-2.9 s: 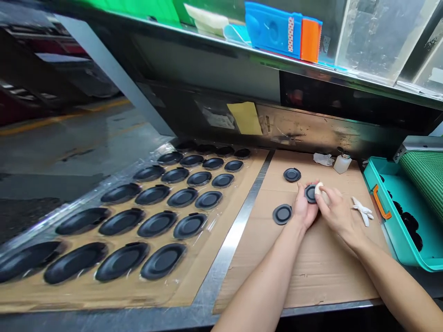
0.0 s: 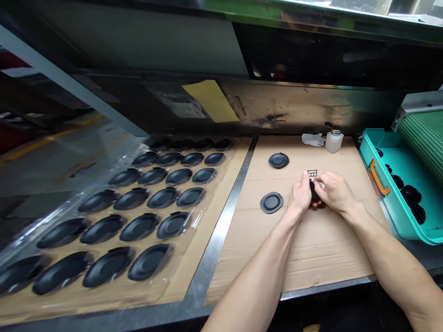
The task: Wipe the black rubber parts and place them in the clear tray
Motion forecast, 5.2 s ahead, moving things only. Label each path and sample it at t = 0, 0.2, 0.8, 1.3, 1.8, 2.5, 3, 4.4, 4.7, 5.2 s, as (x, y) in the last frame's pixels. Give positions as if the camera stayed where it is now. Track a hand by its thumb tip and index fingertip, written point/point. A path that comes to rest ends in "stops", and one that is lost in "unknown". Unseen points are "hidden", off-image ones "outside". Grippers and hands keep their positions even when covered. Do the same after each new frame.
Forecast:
black oval rubber part: (314, 191) (314, 190) (314, 189) (315, 191) (315, 191) (313, 189) (311, 185) (318, 183) (310, 182) (307, 181)
white wiping cloth: (314, 180) (317, 180) (319, 181) (312, 180) hidden hidden (326, 169) (331, 167) (327, 166) (325, 169)
left hand: (308, 169)/(320, 190) (307, 169)/(319, 192) (304, 171)/(321, 184) (305, 171)/(320, 182) (307, 170)/(320, 185) (307, 171)/(320, 181) (302, 174)/(320, 182) (336, 189)/(309, 155) (308, 166)/(316, 169) (300, 173)/(319, 176)
right hand: (317, 182)/(315, 184) (319, 184)/(318, 187) (323, 183)/(322, 187) (317, 182)/(316, 186) (317, 182)/(317, 186) (317, 182)/(317, 185) (328, 168)/(325, 171) (333, 166)/(333, 169) (329, 166)/(329, 167) (327, 169)/(326, 172)

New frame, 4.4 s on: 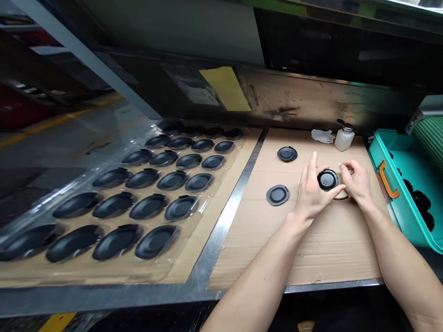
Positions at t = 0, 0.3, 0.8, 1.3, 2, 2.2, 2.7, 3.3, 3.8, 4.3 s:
black oval rubber part: (327, 180) (319, 178) (315, 178) (322, 181) (323, 181) (321, 181) (326, 186) (330, 189) stops
white wiping cloth: (340, 165) (337, 164) (334, 167) (355, 128) (338, 143) (333, 147) (329, 177) (332, 179) hidden hidden
left hand: (344, 188)/(320, 151) (318, 162)/(325, 167) (308, 169)/(327, 174) (316, 165)/(330, 177) (316, 165)/(330, 176) (314, 166)/(329, 176) (323, 167)/(332, 183) (331, 168)/(337, 189) (324, 169)/(334, 188) (325, 170)/(335, 189)
right hand: (342, 165)/(341, 168) (339, 165)/(338, 166) (336, 167)/(335, 170) (357, 131)/(354, 135) (350, 121)/(351, 124) (336, 146)/(336, 148) (330, 179)/(328, 184) (336, 183)/(334, 191) (331, 182)/(330, 187) (330, 182)/(330, 188)

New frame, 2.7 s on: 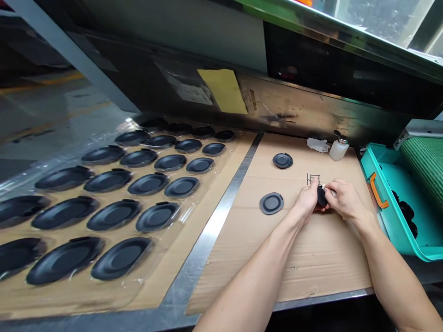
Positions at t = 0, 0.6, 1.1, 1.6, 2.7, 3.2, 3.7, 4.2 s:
black oval rubber part: (321, 196) (325, 199) (323, 201) (324, 200) (324, 200) (313, 191) (322, 199) (322, 204)
white wiping cloth: (324, 187) (329, 190) hidden hidden (334, 184) (327, 183) (337, 200) (348, 218)
left hand: (319, 177)/(327, 193) (327, 179)/(332, 199) (320, 179)/(329, 198) (321, 180)/(329, 199) (317, 180)/(330, 195) (307, 183)/(323, 185) (317, 181)/(328, 193) (321, 182)/(329, 203)
right hand: (326, 189)/(323, 193) (331, 193)/(329, 201) (326, 192)/(324, 197) (325, 191)/(325, 198) (333, 187)/(329, 191) (330, 184)/(324, 184) (324, 192)/(320, 195) (327, 197)/(323, 203)

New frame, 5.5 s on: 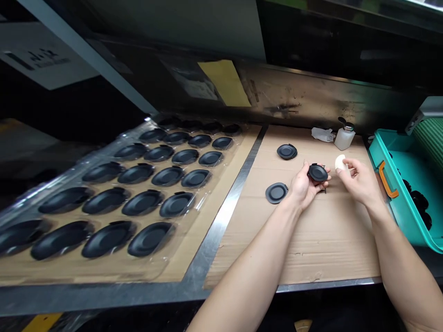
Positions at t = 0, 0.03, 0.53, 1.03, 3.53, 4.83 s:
black oval rubber part: hidden hidden hidden hidden outside (309, 171)
cream half-round sponge: (340, 162) (338, 163) (325, 168) (334, 171) (363, 222) (315, 170)
left hand: (308, 162)/(323, 165) (310, 163)/(323, 164) (312, 168)/(324, 165) (307, 167)/(324, 169) (352, 188)/(350, 191) (304, 165)/(316, 160)
right hand: (336, 174)/(337, 166) (333, 174)/(335, 166) (325, 178)/(325, 172) (333, 179)/(334, 173) outside (313, 178)/(313, 171)

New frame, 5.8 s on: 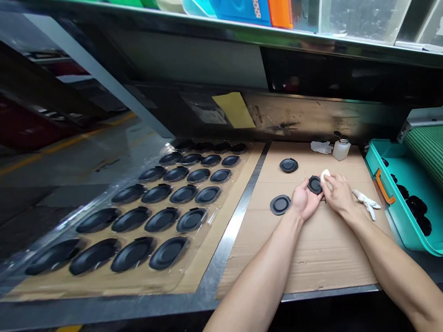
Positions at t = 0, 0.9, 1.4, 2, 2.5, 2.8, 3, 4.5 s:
black oval rubber part: (315, 184) (316, 178) (306, 176) (308, 178) (314, 185) (320, 188) (322, 193) (328, 197)
cream half-round sponge: (325, 175) (313, 186) (325, 186) (325, 190) (333, 195) (333, 195) hidden hidden
white wiping cloth: (366, 203) (366, 203) (366, 203) (366, 203) (371, 213) (349, 195) (344, 208) (343, 212)
left hand: (309, 178)/(317, 175) (311, 176)/(321, 176) (293, 167)/(309, 169) (296, 170)/(317, 171) (303, 167)/(321, 175) (315, 169)/(326, 179) (315, 173)/(331, 187) (327, 178)/(333, 201)
right hand: (321, 189)/(319, 181) (319, 194)/(314, 187) (325, 194)/(323, 188) (324, 194)/(324, 186) (354, 190)/(356, 188) (341, 178)/(339, 182) (330, 184)/(326, 187) (333, 192)/(335, 201)

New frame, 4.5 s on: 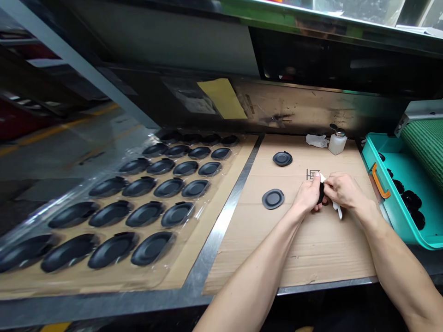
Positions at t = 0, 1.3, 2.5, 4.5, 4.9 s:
black oval rubber part: (321, 192) (294, 175) (296, 178) hidden hidden
white wiping cloth: (336, 207) (322, 179) (326, 176) (358, 197) (358, 197)
left hand: (320, 172)/(327, 196) (281, 168)/(296, 164) (288, 172)/(302, 171) outside outside
right hand: (327, 187)/(329, 196) (318, 187)/(318, 182) (322, 183)/(322, 181) unknown

